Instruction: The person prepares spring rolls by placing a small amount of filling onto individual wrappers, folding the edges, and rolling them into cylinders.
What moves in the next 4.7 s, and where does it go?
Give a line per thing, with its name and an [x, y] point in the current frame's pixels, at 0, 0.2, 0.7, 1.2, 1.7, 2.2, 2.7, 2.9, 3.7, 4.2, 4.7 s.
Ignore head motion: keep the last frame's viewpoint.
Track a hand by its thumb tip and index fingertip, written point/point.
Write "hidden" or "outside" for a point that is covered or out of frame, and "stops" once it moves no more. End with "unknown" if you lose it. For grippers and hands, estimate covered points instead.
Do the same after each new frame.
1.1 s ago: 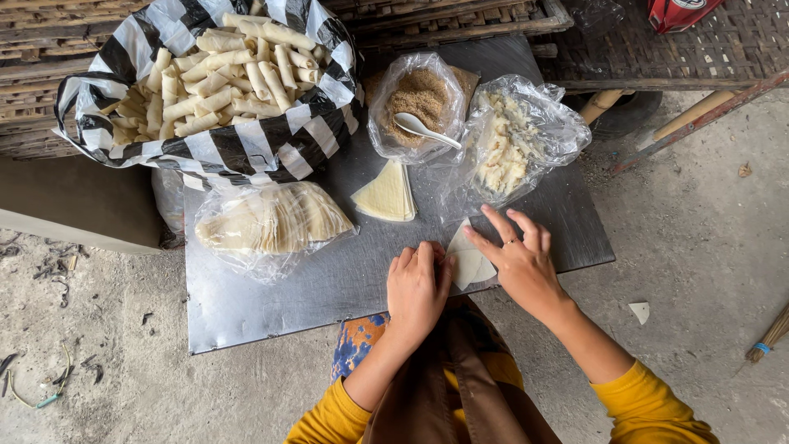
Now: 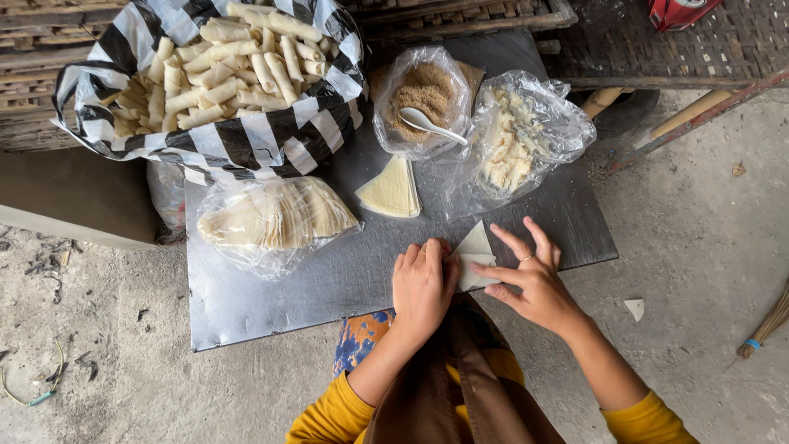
white plastic spoon: [429, 125] [429, 125] [444, 118] [431, 128] [455, 131] [488, 233] [493, 267] [492, 272] [439, 126] stops
left hand: [453, 258]/[444, 252] [453, 257]/[444, 252] [455, 257]/[443, 255] [455, 257]/[444, 255] [458, 261]/[444, 253] [459, 268]/[445, 251] [454, 269]/[443, 247] [452, 270]/[443, 247] [453, 270]/[445, 249] [454, 281]/[455, 254] [456, 270]/[460, 267]
right hand: [485, 289]/[477, 270] [489, 229]/[490, 220] [463, 133]/[464, 119] [450, 134]/[447, 129] [487, 143]/[480, 138] [531, 247]/[523, 238] [531, 293]/[530, 281] [525, 304]/[525, 295] [464, 145]/[467, 126] [495, 272]/[503, 264] [491, 275]/[494, 260]

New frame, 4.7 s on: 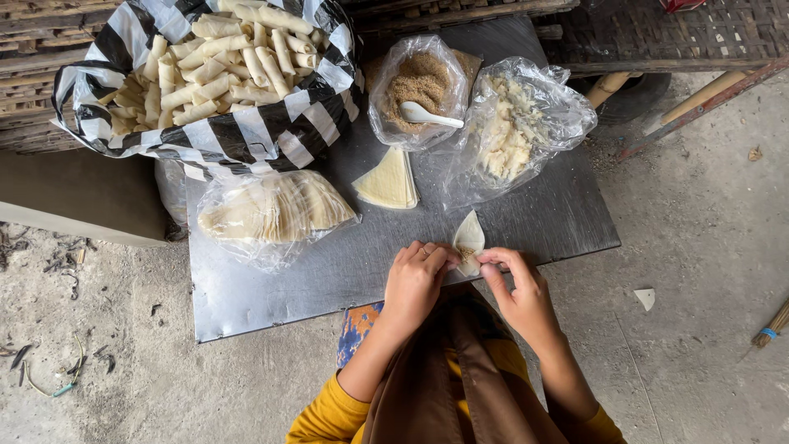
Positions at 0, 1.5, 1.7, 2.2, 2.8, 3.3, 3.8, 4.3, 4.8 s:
triangular spring roll wrapper: [469, 247] [468, 239] [469, 237] [467, 244] [465, 236] [465, 222] [440, 235] [307, 9] hidden
left hand: [448, 265]/[452, 262] [457, 242]/[446, 241] [455, 248]/[452, 244] [458, 248]/[444, 245] [445, 237]/[427, 221] [445, 242]/[428, 224] [450, 245]/[427, 220] [409, 243]/[387, 232] [393, 242]/[374, 237]
right hand: [483, 270]/[486, 255] [473, 248]/[475, 242] [472, 252]/[473, 244] [476, 253]/[473, 245] [497, 257]/[476, 223] [478, 237]/[473, 215] [461, 245]/[462, 225] [357, 66]/[359, 44] [390, 197]/[389, 186]

